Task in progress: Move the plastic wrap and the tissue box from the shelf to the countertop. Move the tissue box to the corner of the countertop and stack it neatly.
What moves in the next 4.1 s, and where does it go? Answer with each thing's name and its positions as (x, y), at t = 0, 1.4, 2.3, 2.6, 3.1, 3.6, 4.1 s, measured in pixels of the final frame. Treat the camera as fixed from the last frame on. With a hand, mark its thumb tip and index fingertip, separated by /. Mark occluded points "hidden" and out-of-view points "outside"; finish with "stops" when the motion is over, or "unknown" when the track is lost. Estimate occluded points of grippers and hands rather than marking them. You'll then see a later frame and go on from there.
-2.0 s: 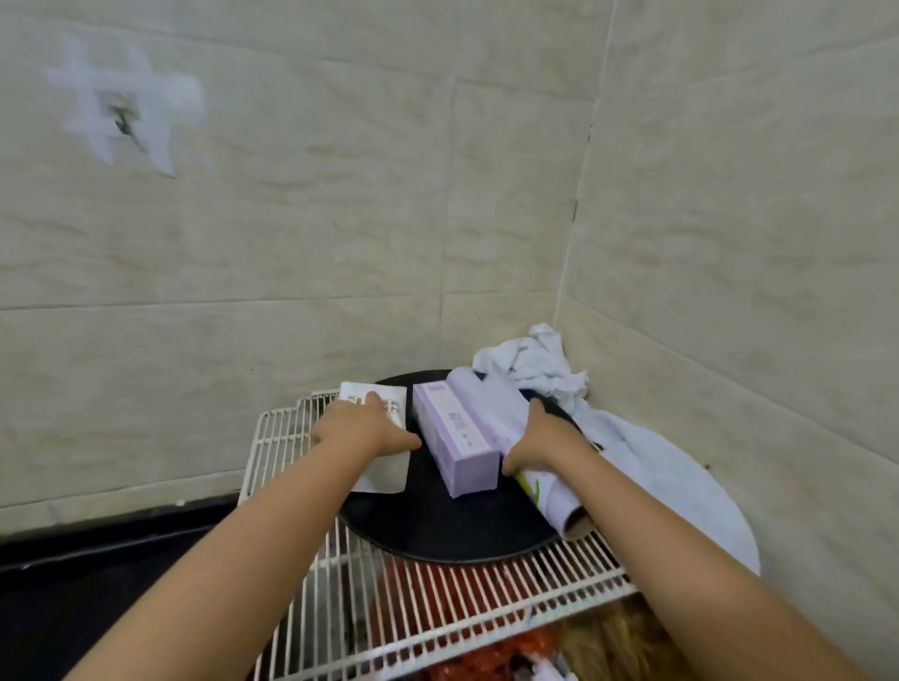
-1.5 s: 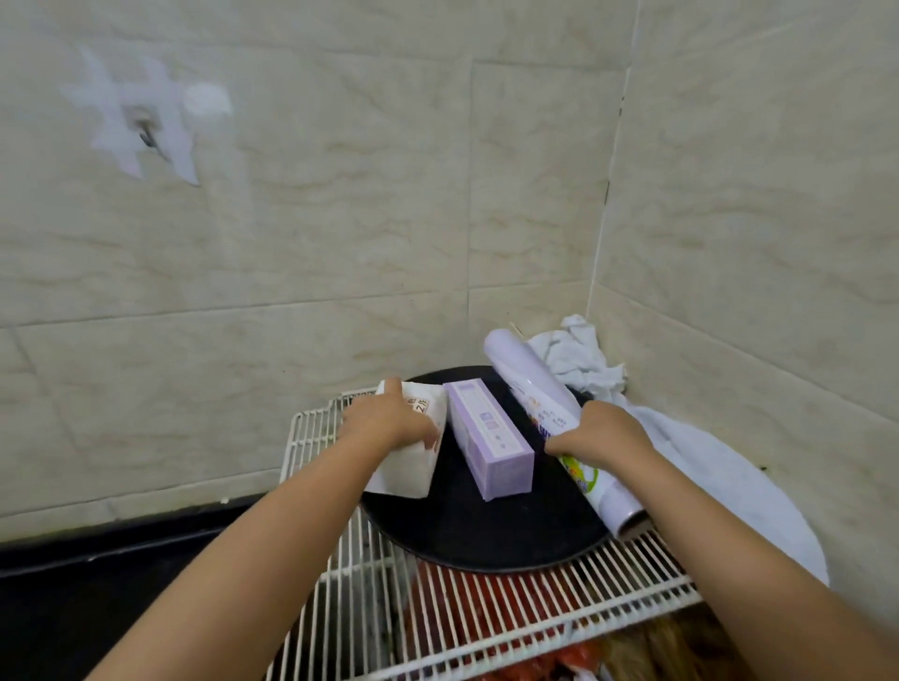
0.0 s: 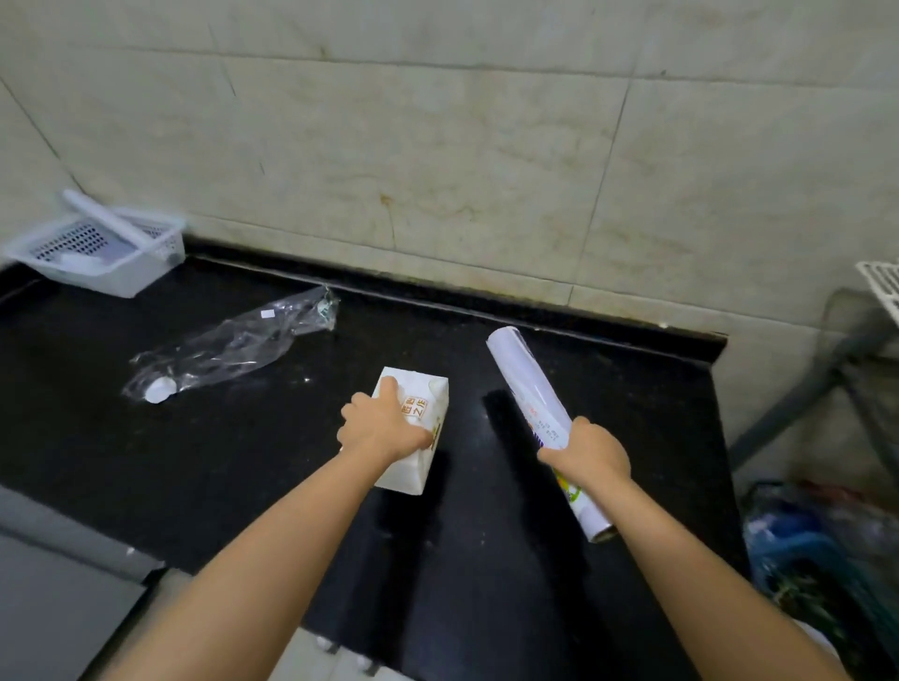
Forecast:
white tissue pack: (412, 428) (404, 345) stops
thick plastic wrap roll: (551, 428) (537, 377) stops
long purple cardboard box: outside outside outside outside outside (755, 489) (462, 567)
left hand: (427, 434)/(389, 390) (606, 315)/(593, 306) outside outside outside (686, 622)/(592, 615) (362, 621)/(324, 621)
right hand: (539, 450)/(568, 439) (693, 395)/(744, 375) outside outside outside (797, 552)/(763, 464) (466, 592)/(461, 520)

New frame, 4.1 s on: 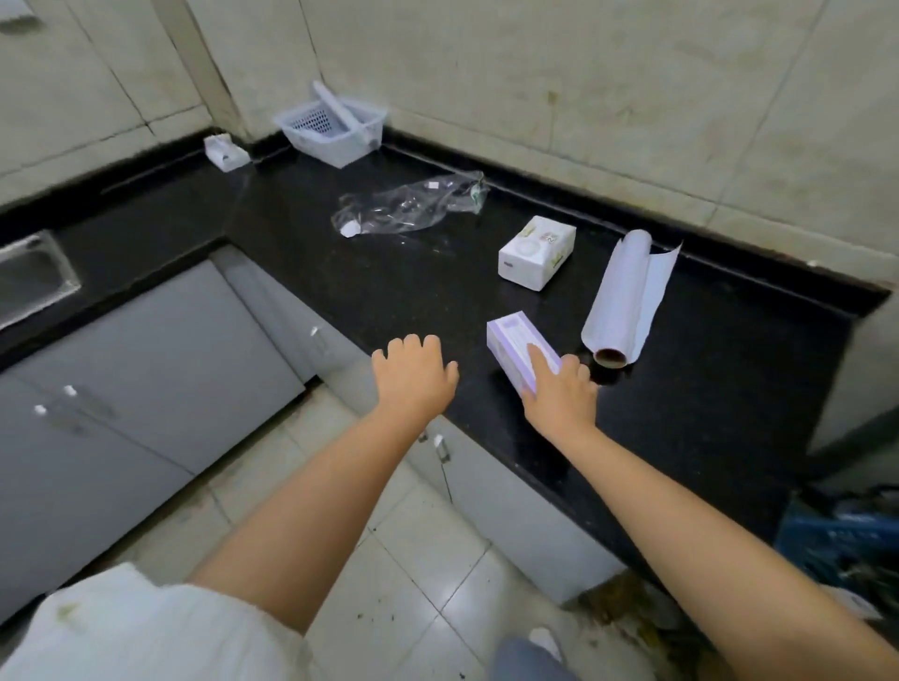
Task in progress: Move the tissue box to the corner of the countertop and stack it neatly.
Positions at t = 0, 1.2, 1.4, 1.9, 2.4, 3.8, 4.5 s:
white tissue pack: (537, 251) (558, 275) (503, 254) (300, 187) (267, 166) (272, 188) (267, 177)
crumpled white tissue pack: (226, 152) (226, 152) (226, 152) (226, 152) (226, 152) (220, 184) (226, 181)
long purple cardboard box: (524, 355) (521, 325) stops
left hand: (450, 358)/(427, 356) (433, 229)/(425, 217) (393, 215)/(388, 204) (202, 177)/(191, 174) (159, 164)/(150, 162) (192, 180)/(200, 181) (196, 160)/(198, 164)
right hand: (522, 386)/(534, 343) (511, 247)/(555, 241) (452, 231)/(492, 218) (242, 167)/(266, 138) (216, 144)/(231, 121) (221, 154)/(233, 140) (211, 137)/(222, 131)

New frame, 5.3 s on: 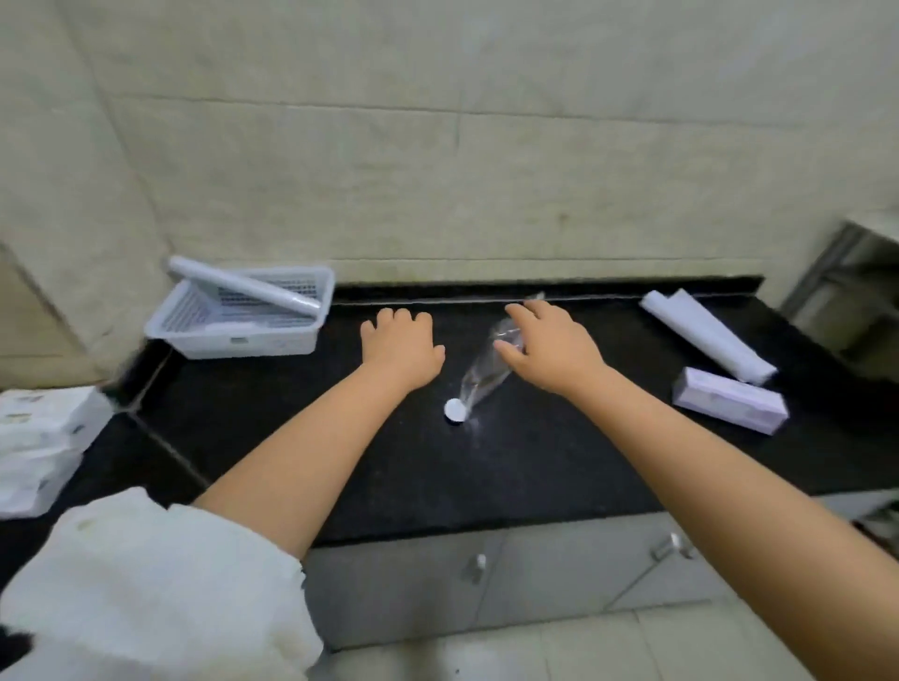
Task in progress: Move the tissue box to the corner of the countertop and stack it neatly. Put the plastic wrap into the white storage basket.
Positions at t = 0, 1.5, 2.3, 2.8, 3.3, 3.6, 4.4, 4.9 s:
thick plastic wrap roll: (707, 336) (734, 341) (713, 336) (542, 396) (400, 464) (332, 419) (354, 409) (351, 318)
left hand: (439, 343)/(415, 325) (727, 344)/(706, 339) (712, 349)/(687, 331) (549, 415)/(512, 392) (323, 531)/(294, 502) (247, 457)/(231, 434) (284, 448)/(282, 431) (278, 312)/(255, 280)
right hand: (494, 339)/(509, 308) (763, 359)/(776, 343) (761, 364)/(762, 351) (623, 406)/(597, 374) (468, 456)/(441, 430) (394, 408)/(370, 389) (379, 413)/(380, 403) (364, 347)/(367, 333)

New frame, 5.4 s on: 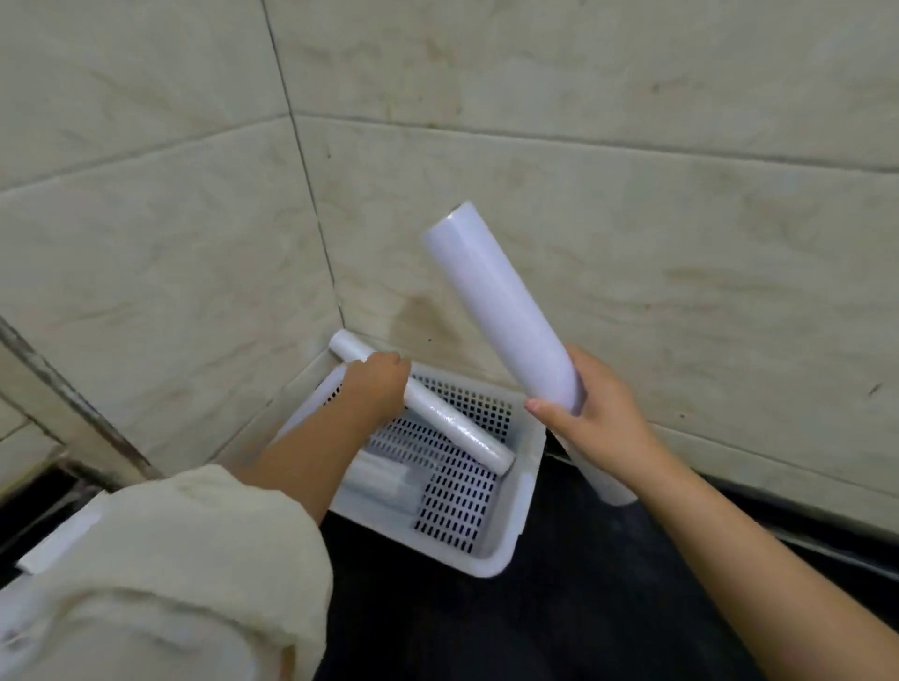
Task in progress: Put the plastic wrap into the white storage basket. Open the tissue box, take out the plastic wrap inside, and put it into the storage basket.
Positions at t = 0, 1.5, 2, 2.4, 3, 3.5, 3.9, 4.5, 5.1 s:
thick plastic wrap roll: (528, 344) (409, 365) (418, 388) stops
thin plastic wrap roll: (424, 402) (392, 389) (406, 422) stops
left hand: (394, 391)/(399, 362) (391, 430)/(393, 410) (479, 662)/(464, 609) outside unknown
right hand: (524, 398)/(532, 348) (461, 436)/(454, 403) (579, 644)/(578, 570) outside unknown

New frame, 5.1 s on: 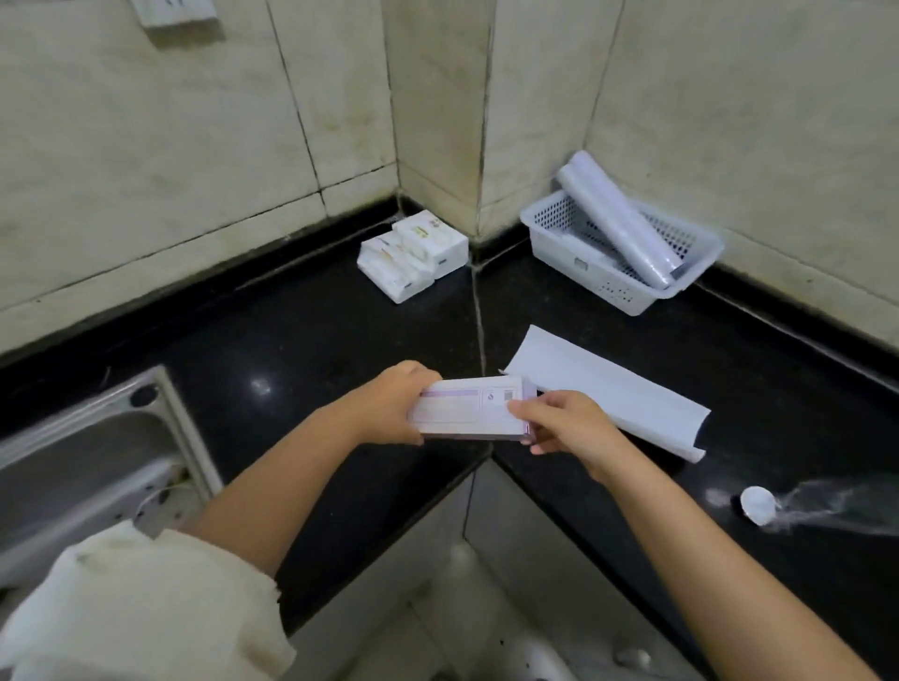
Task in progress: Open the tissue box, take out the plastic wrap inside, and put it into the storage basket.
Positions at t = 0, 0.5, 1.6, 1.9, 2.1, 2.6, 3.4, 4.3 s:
long purple cardboard box: (471, 407) (418, 371) (420, 344) (420, 345) (429, 351) (404, 353) (427, 315) (427, 315)
bundle of zip bags with blue stripe: hidden hidden hidden hidden hidden (462, 309) (575, 199) (672, 184)
small bundle of clear plastic bags: (587, 251) (587, 251) (587, 251) (587, 251) (587, 251) (587, 251) (587, 251) (573, 264)
left hand: (425, 437)/(446, 390) (389, 403)/(389, 371) (397, 386)/(398, 360) (400, 384)/(396, 357) (403, 387)/(403, 351) (369, 370)/(376, 341) (508, 291)/(531, 259) (569, 264)/(578, 259)
right hand: (505, 404)/(513, 422) (485, 355)/(495, 351) (447, 336)/(451, 327) (449, 340)/(444, 332) (458, 350)/(450, 354) (495, 356)/(505, 358) (598, 269)/(590, 254) (673, 246)/(676, 238)

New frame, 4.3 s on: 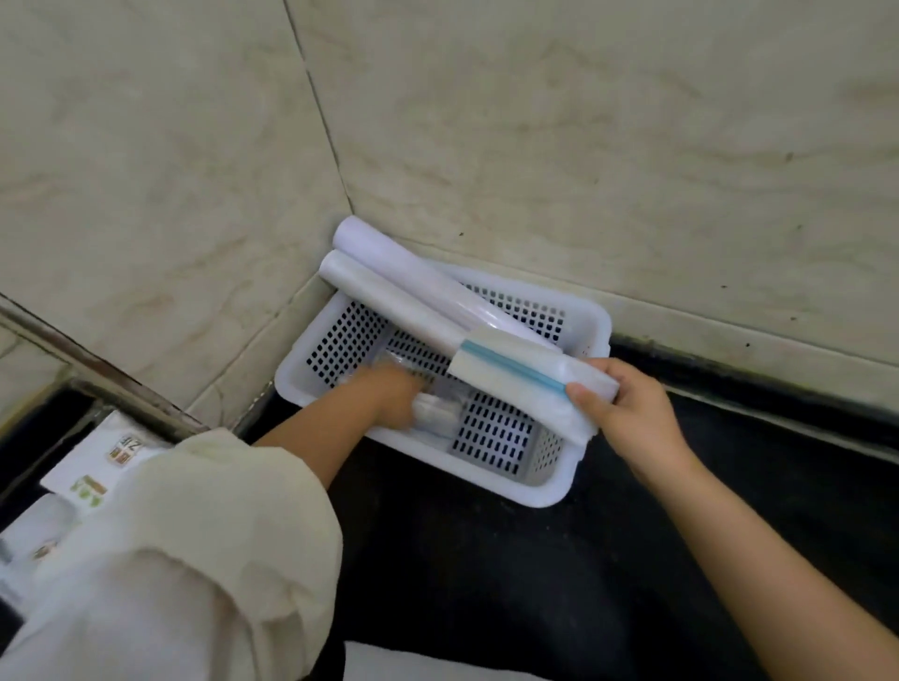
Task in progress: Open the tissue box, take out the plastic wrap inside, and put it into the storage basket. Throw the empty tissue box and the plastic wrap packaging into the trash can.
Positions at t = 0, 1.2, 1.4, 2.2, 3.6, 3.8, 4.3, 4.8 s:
printed paper sleeve of the plastic wrap: (428, 667) (428, 667) (428, 667) (428, 667) (428, 667) outside (521, 663) outside
bundle of zip bags with blue stripe: (527, 382) (528, 392) (527, 402) (413, 435) (419, 426) stops
small bundle of clear plastic bags: (421, 406) (424, 428) (405, 405) (406, 392) hidden hidden hidden hidden
left hand: (415, 413)/(431, 384) (401, 425)/(415, 419) (378, 386)/(378, 400) (368, 400)/(386, 378) outside outside outside outside
right hand: (566, 380)/(567, 372) (561, 392)/(564, 383) (558, 392)/(555, 386) (435, 433)/(437, 450) outside outside outside outside

